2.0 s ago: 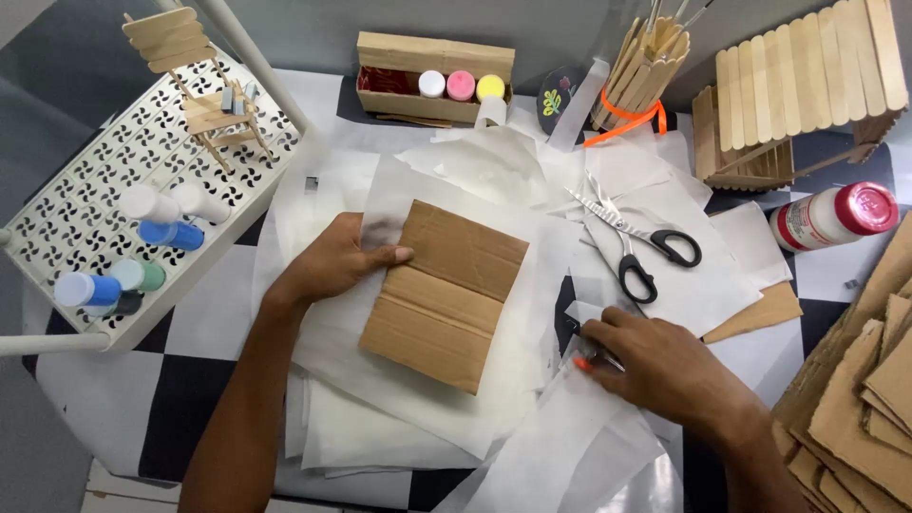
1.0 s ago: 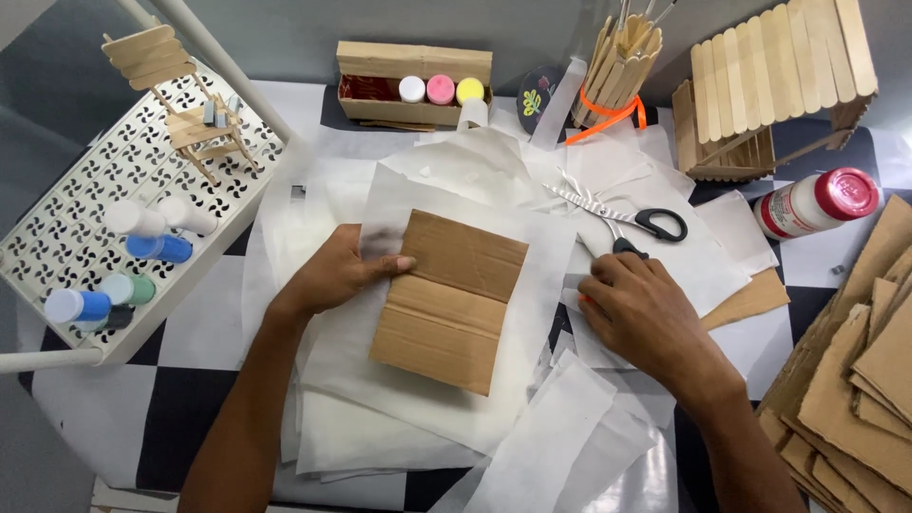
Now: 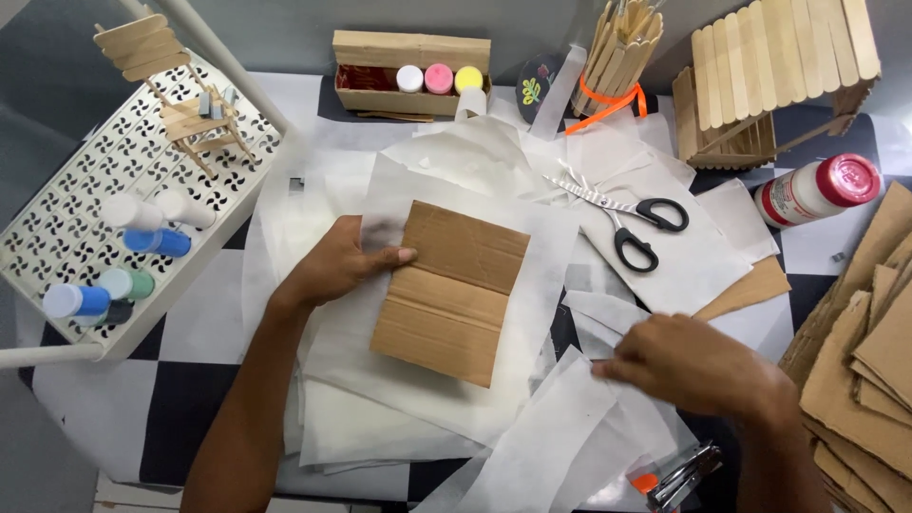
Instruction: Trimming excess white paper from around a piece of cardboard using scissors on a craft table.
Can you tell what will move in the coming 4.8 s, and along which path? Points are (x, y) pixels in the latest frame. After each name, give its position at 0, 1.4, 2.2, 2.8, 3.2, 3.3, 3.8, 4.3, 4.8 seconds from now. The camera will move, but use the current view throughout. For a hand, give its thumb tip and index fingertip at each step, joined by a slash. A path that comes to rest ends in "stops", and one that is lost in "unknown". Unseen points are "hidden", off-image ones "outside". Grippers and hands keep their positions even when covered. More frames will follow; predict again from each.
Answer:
creased brown cardboard rectangle: (450, 292) (453, 286) (455, 289) (457, 287) (456, 288) (455, 289) (461, 285) (460, 255) (475, 270)
white backing paper sheet: (446, 299) (448, 286) (450, 290) (451, 290) (451, 291) (450, 291) (451, 292) (458, 261) (475, 274)
large white paper offcuts: (556, 435) (579, 396) (575, 441) (547, 455) stops
left hand: (417, 250)/(421, 236) (634, 483)/(671, 464) (635, 498)/(682, 505) (417, 217)/(378, 177) (413, 227)/(386, 193) (414, 233)/(398, 223) (428, 234)/(405, 221) (415, 207)/(395, 189) (436, 222)/(418, 220)
right hand: (589, 370)/(632, 391) (535, 253)/(531, 263) (523, 249)/(544, 263) (522, 238)/(536, 255) (517, 244)/(536, 254) (517, 246)/(536, 254) (514, 233)/(540, 219) (517, 213)/(561, 154) (519, 231)/(548, 182)

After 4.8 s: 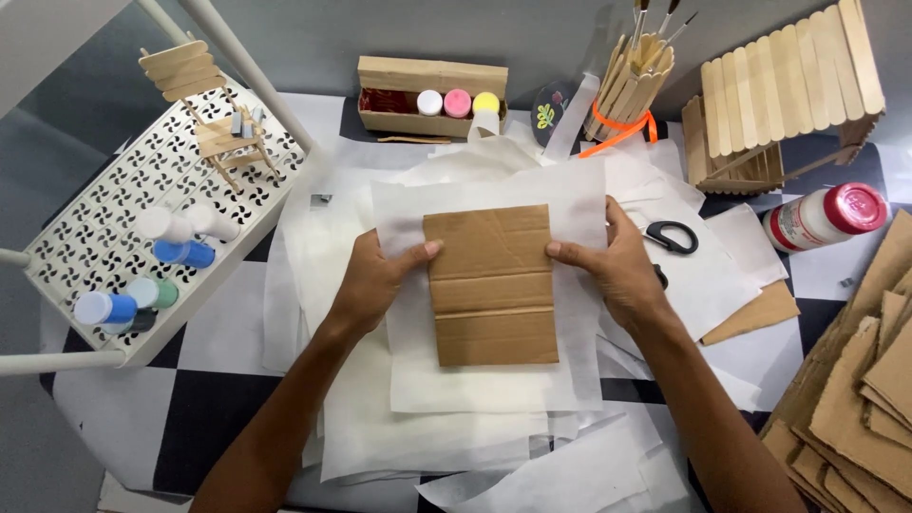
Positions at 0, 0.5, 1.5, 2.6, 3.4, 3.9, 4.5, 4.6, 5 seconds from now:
creased brown cardboard rectangle: (492, 285) (491, 284) (444, 264) (452, 273) stops
white backing paper sheet: (492, 289) (491, 290) (444, 267) (452, 276) stops
white paper-covered panels: (695, 268) (695, 268) (674, 267) (695, 283) (680, 236) (670, 252) (803, 238) (823, 244) (778, 276)
left hand: (455, 238)/(437, 235) (461, 244)/(442, 233) (399, 219)/(386, 193) (413, 226)/(400, 218) stops
right hand: (535, 248)/(563, 202) (521, 260)/(547, 215) (674, 238)/(666, 233) (711, 278)/(711, 247) (699, 225)/(706, 185) (679, 231)/(693, 189) (843, 239)/(874, 199) (864, 249)/(900, 202) (800, 255)/(796, 242)

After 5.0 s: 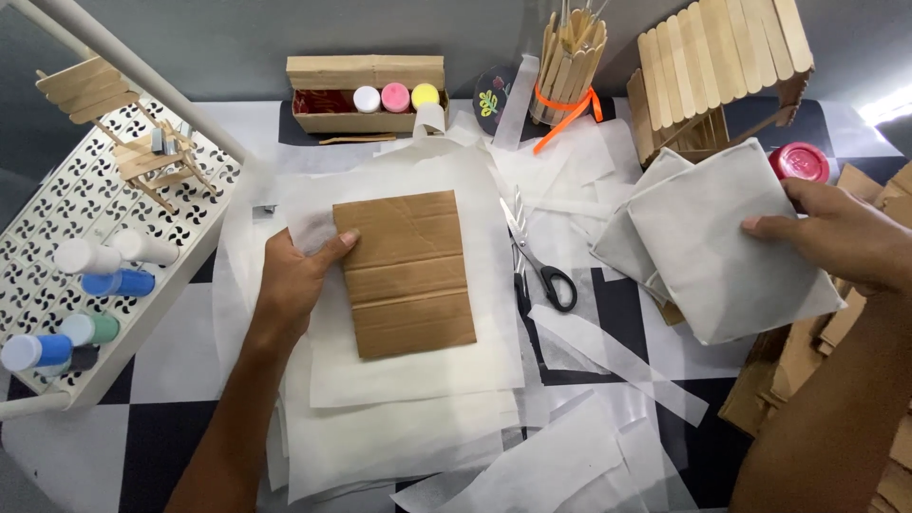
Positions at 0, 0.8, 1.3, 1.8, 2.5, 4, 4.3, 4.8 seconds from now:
creased brown cardboard rectangle: (405, 274) (413, 274) (425, 280) (415, 277) (416, 276) (411, 327) (412, 293) (413, 280)
white backing paper sheet: (405, 278) (418, 278) (425, 283) (418, 281) (419, 278) (412, 303) (418, 286) (411, 276)
black-handled scissors: (523, 247) (523, 247) (533, 243) (540, 240) (538, 246) (511, 199) (518, 200) (495, 198)
white paper-covered panels: (727, 242) (686, 260) stops
left hand: (357, 231)/(345, 216) (360, 233)/(348, 212) (383, 233)/(370, 219) (369, 232)/(356, 216) (370, 230)/(364, 218) (351, 256)/(353, 231) (357, 245)/(363, 242) (355, 236)/(360, 238)
right hand: (745, 220)/(743, 207) (680, 243)/(676, 205) (542, 268)/(544, 241) (573, 245)/(577, 234) (548, 285)/(576, 259) (493, 245)/(521, 184) (521, 242)/(548, 200) (504, 253)/(537, 193)

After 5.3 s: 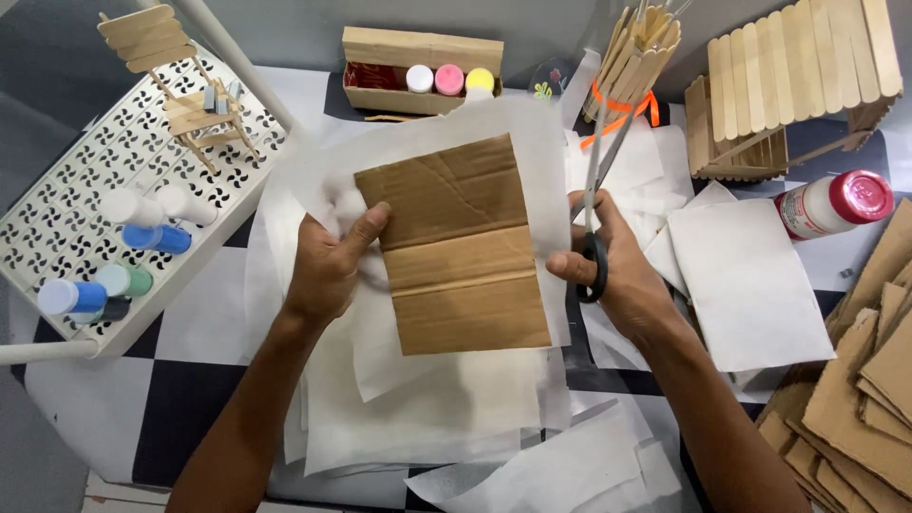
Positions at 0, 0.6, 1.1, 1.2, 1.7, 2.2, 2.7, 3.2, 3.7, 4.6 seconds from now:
creased brown cardboard rectangle: (456, 248) (463, 246) (461, 250) (455, 249) (447, 262) (423, 302) (452, 313) (455, 281) (432, 229) (442, 286)
white backing paper sheet: (445, 242) (458, 240) (461, 248) (459, 246) (454, 263) (423, 293) (462, 300) (456, 279) (440, 220) (444, 293)
black-handled scissors: (590, 200) (582, 204) (586, 201) (599, 197) (604, 206) (625, 254) (633, 182) (602, 202) (585, 209) (648, 246)
left hand: (395, 201)/(393, 200) (398, 214)/(390, 199) (397, 207)/(386, 190) (396, 205)/(386, 187) (392, 212)/(386, 181) (374, 225)/(389, 201) (410, 245)/(419, 223) (403, 221)/(408, 194) (389, 194)/(376, 160) (392, 224)/(404, 201)
right hand: (537, 261)/(562, 202) (512, 275)/(544, 215) (536, 275)/(564, 221) (552, 267)/(579, 221) (579, 262)/(587, 224) (644, 297)/(611, 275) (581, 249)/(593, 200) (542, 252)/(580, 190) (539, 270)/(571, 209) (675, 293)/(634, 273)

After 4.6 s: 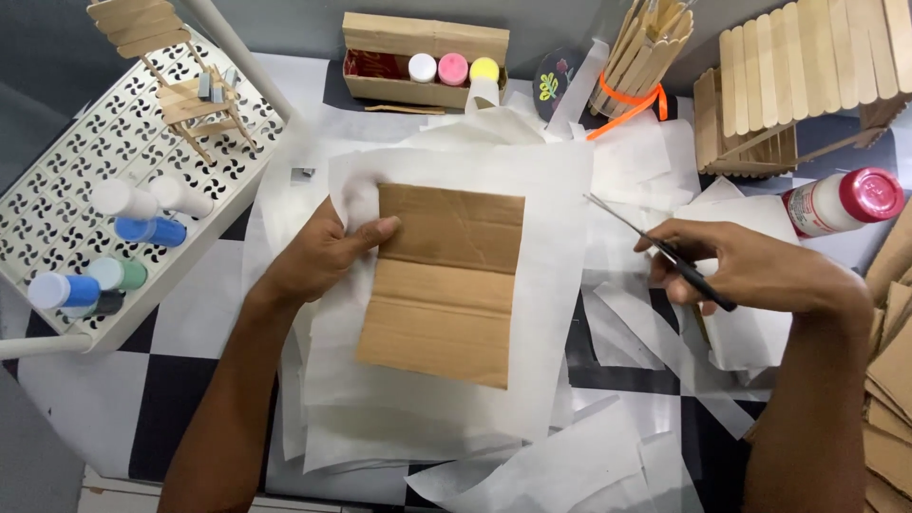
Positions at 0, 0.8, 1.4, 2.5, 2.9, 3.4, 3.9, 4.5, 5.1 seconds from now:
creased brown cardboard rectangle: (445, 282) (443, 314) (445, 314) (442, 322) (442, 324) (443, 323) (446, 327) (451, 336) (460, 341)
white backing paper sheet: (447, 289) (451, 315) (452, 315) (449, 322) (449, 323) (450, 321) (454, 325) (459, 334) (465, 341)
black-handled scissors: (656, 244) (645, 276) (640, 279) (629, 282) (624, 281) (612, 274) (609, 276) (599, 281) (589, 281)
left hand: (395, 218)/(407, 194) (410, 242)/(427, 229) (411, 242)/(428, 230) (412, 247)/(418, 246) (411, 248)/(424, 242) (414, 249)/(426, 239) (418, 253)/(431, 241) (426, 261)/(440, 244) (434, 265)/(449, 247)
right hand: (683, 291)/(640, 270) (695, 318)/(633, 296) (670, 332)/(633, 298) (665, 334)/(627, 306) (655, 323)/(624, 303) (631, 335)/(615, 298) (624, 337)/(612, 297) (616, 335)/(605, 270) (604, 331)/(599, 271)

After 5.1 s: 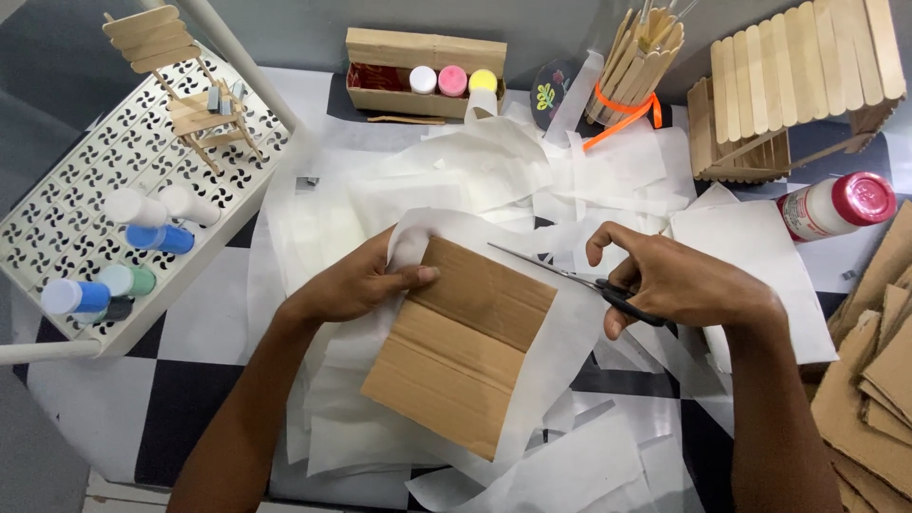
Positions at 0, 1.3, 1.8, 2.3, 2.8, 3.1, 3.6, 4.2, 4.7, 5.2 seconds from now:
creased brown cardboard rectangle: (460, 343) (465, 349) (469, 361) (474, 367) (477, 376) (479, 377) (483, 383) (495, 402) (485, 375) (484, 299)
white backing paper sheet: (466, 343) (469, 349) (474, 359) (479, 365) (481, 374) (483, 375) (486, 382) (498, 400) (488, 375) (488, 307)
black-handled scissors: (587, 284) (575, 283) (566, 283) (556, 284) (549, 287) (546, 285) (539, 289) (519, 294) (586, 216) hidden
left hand: (435, 269)/(450, 252) (442, 274)/(457, 260) (447, 286)/(465, 264) (451, 293)/(471, 263) (457, 302)/(482, 264) (461, 307)/(487, 268) (467, 310)/(486, 279) (468, 325)/(481, 311) (462, 307)/(477, 284) (437, 235)/(442, 212)
right hand: (602, 333)/(596, 274) (592, 334)/(590, 277) (577, 344)/(579, 279) (569, 348)/(570, 279) (562, 347)/(564, 278) (559, 350)/(559, 280) (550, 350)/(552, 281) (540, 358)/(542, 288) (566, 271)/(594, 226) (598, 268)/(603, 235)

